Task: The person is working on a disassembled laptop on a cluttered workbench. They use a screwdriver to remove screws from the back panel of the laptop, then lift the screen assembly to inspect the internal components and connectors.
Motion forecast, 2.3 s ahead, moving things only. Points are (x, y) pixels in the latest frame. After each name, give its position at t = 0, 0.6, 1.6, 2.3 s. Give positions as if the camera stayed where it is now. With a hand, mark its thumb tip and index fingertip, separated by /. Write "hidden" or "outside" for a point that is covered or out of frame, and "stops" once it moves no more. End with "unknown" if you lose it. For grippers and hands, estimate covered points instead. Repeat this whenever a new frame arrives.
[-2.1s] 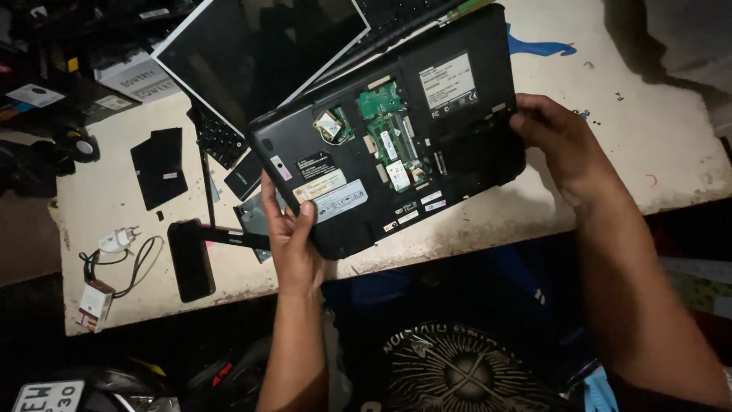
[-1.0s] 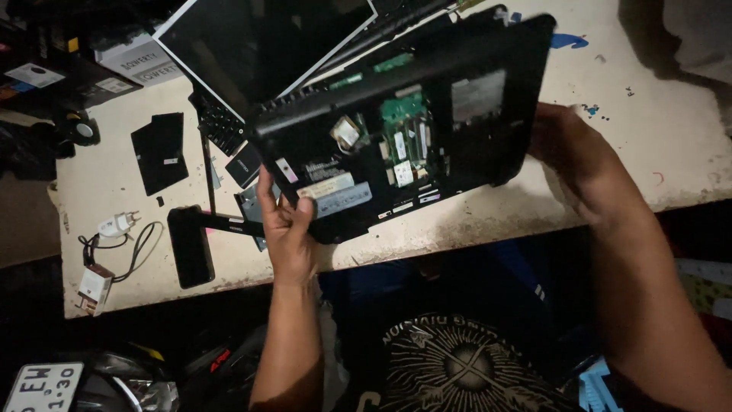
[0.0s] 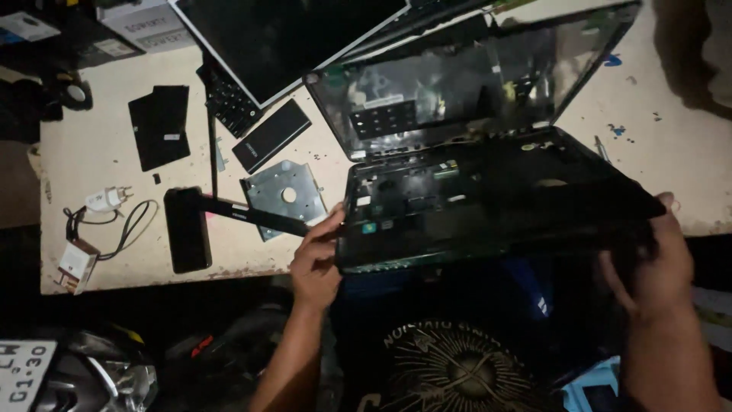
black laptop chassis with hinged lid: (475, 183) (470, 185) (450, 180) (470, 177)
left hand: (349, 254)/(342, 251) (336, 277)/(337, 248) (319, 128)/(346, 155) (322, 141)/(322, 145)
right hand: (657, 197)/(641, 212) (590, 254)/(595, 213) (570, 278)/(582, 226) (566, 273)/(584, 220)

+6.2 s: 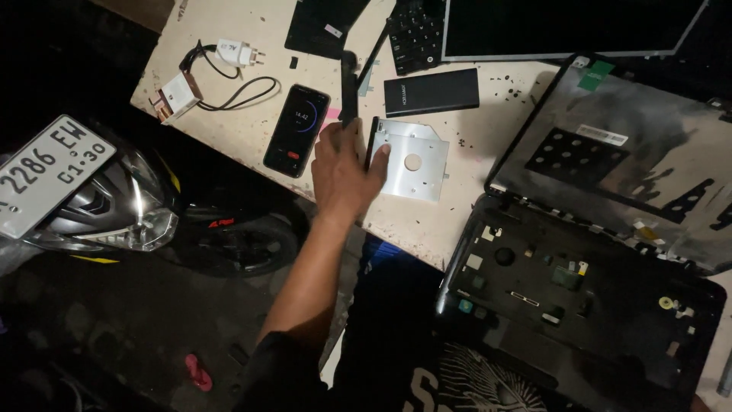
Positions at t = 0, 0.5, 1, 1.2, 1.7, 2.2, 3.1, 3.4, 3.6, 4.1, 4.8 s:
black laptop chassis with hinged lid: hidden hidden (587, 272) (577, 272) (582, 273) (568, 269) (598, 269) (597, 271) (598, 271) (609, 279) (730, 384)
black plastic screen bezel strip: (350, 132) (361, 148) stops
left hand: (387, 151)/(357, 125) (546, 252)/(545, 220) (583, 251)/(570, 219) (561, 241)/(575, 229) (567, 242)/(588, 227) (473, 234)/(483, 193) (466, 269)/(474, 221) (463, 264)/(475, 219) (461, 251)/(474, 214) (482, 268)/(486, 201) outside

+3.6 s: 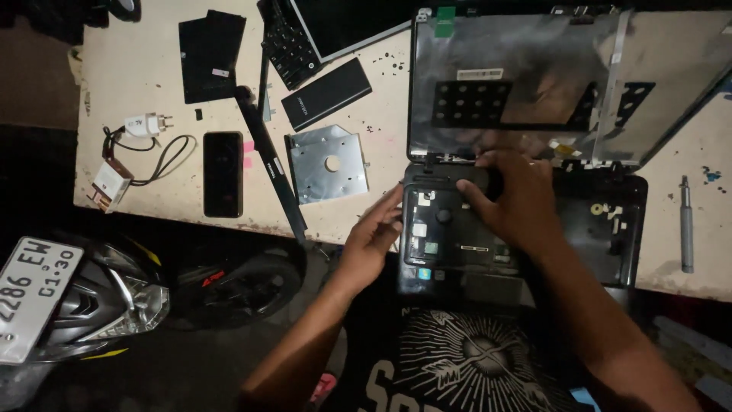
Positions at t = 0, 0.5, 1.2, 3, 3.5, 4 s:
black laptop chassis with hinged lid: (524, 197) (504, 204) (578, 265) outside (661, 217) outside
left hand: (400, 224)/(399, 186) (392, 236)/(382, 174) (580, 386)/(552, 222) (585, 240)/(645, 187) (604, 263)/(665, 199) (562, 350)/(632, 240)
right hand: (459, 186)/(478, 163) (457, 171)/(463, 138) (555, 211)/(510, 187) unknown

